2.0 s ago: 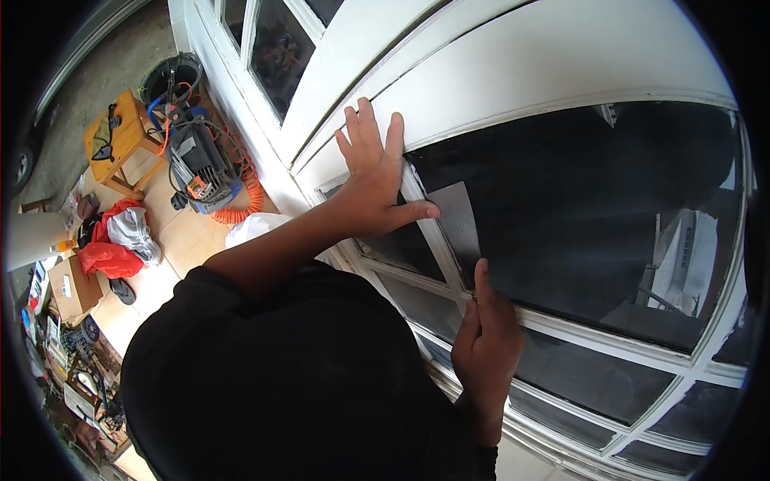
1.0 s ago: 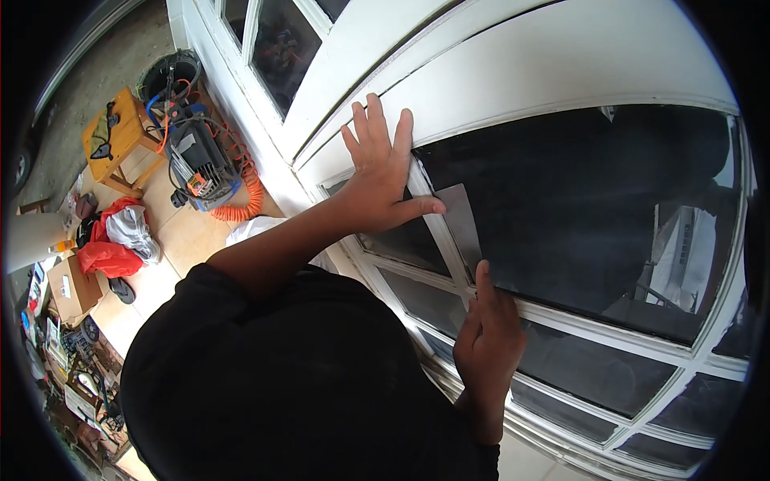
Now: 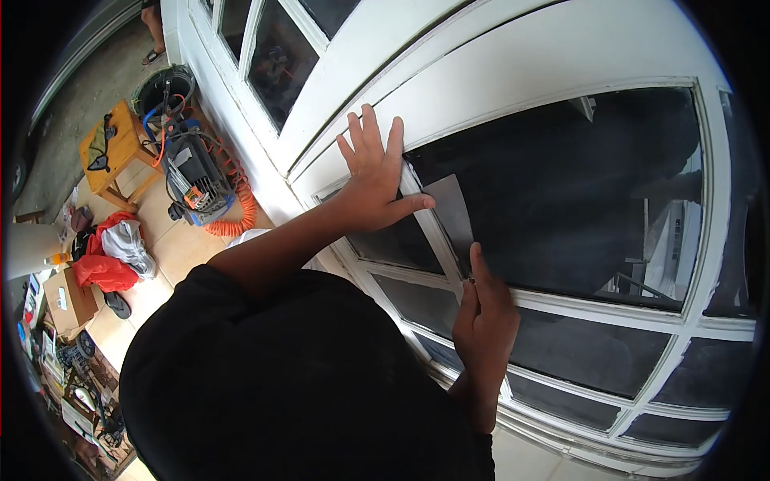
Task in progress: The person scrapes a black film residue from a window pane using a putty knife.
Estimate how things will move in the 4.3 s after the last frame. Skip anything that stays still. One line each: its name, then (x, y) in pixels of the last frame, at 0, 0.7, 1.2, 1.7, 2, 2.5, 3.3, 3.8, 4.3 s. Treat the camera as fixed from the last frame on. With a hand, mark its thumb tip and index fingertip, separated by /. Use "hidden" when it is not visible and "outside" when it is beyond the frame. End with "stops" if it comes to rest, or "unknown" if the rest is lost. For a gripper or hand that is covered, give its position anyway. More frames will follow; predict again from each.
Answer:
putty knife with wide metal blade and wooden handle: (458, 232) (448, 219) (488, 275) (425, 328) (410, 335) (296, 294) (404, 273) (389, 232) (380, 232)
left hand: (433, 206)/(390, 123) (426, 191)/(390, 118) (424, 209)/(394, 122) (346, 141)/(339, 117) (406, 262)/(408, 253) (293, 243)/(271, 258) (385, 254)/(380, 192) (394, 200)/(436, 102) (391, 196)/(427, 87)
right hand: (474, 289)/(476, 246) (465, 282)/(465, 241) (473, 315)/(490, 288) (417, 352)/(426, 332) (409, 359)/(402, 345) (281, 327)/(290, 307) (392, 270)/(384, 261) (407, 218)/(393, 215) (402, 218)/(390, 215)

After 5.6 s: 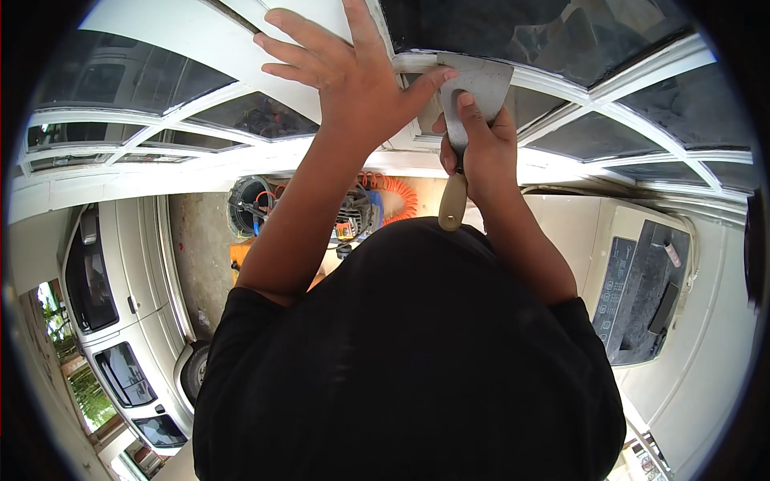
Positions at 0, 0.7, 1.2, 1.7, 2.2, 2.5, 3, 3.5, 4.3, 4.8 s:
left hand: (434, 75)/(329, 3) (433, 72)/(327, 3) (437, 73)/(330, 1) (430, 71)/(323, 2) (437, 81)/(312, 5) unknown

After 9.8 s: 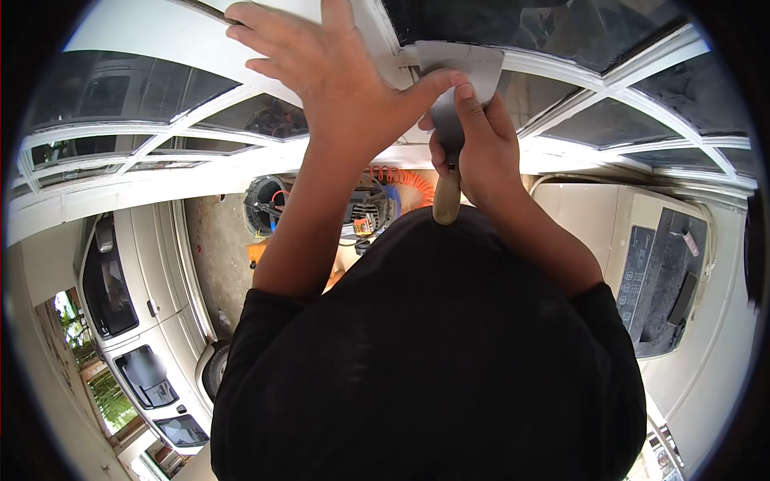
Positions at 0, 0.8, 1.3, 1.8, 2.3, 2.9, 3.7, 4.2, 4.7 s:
putty knife with wide metal blade and wooden handle: (452, 115) (479, 116) (480, 116) (482, 116) stops
left hand: (449, 79)/outside (444, 64)/outside (428, 71)/outside (436, 71)/outside (437, 69)/outside (439, 68)/outside (448, 73)/outside (443, 69)/outside (444, 77)/outside
right hand: (462, 83)/(442, 91) (492, 85)/(478, 91) unknown

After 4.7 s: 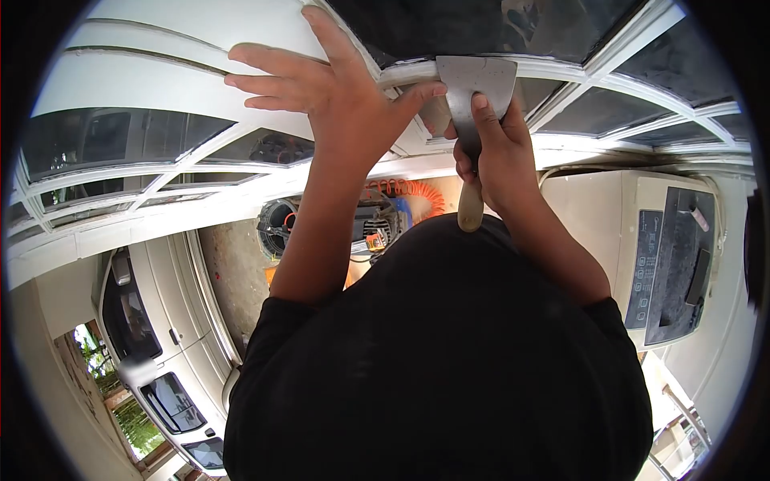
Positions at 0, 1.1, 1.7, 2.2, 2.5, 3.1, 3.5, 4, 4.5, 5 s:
putty knife with wide metal blade and wooden handle: (473, 125) (470, 130) (470, 130) (476, 127) (488, 102) (473, 87) (471, 88) (468, 83) (476, 125) (458, 130)
right hand: (479, 92)/(467, 96) (478, 96)/(466, 101) (478, 94)/(467, 99) (480, 94)/(472, 91) (479, 94)/(484, 94) (464, 98)/(475, 93) (462, 98)/(471, 95) (459, 95)/(471, 89) (473, 93)/(465, 101) (462, 94)/(451, 110)

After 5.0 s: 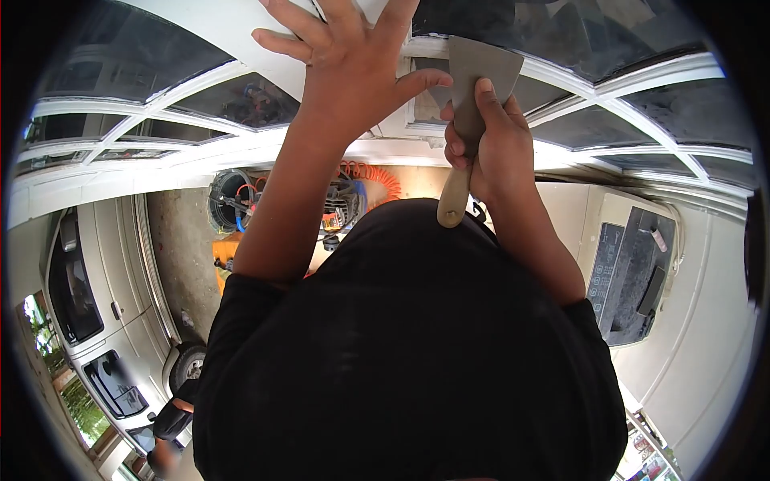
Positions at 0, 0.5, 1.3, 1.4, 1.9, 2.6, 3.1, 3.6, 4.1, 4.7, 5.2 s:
putty knife with wide metal blade and wooden handle: (472, 113) (472, 115) (474, 115) (473, 115) (475, 113) (465, 111) (462, 111) (458, 110) stops
left hand: (449, 85)/outside (450, 90)/outside (445, 82)/outside (449, 81)/outside (448, 82)/outside (438, 78)/outside (428, 70)/outside (431, 77)/outside (426, 74)/outside (427, 77)/outside (430, 80)/outside

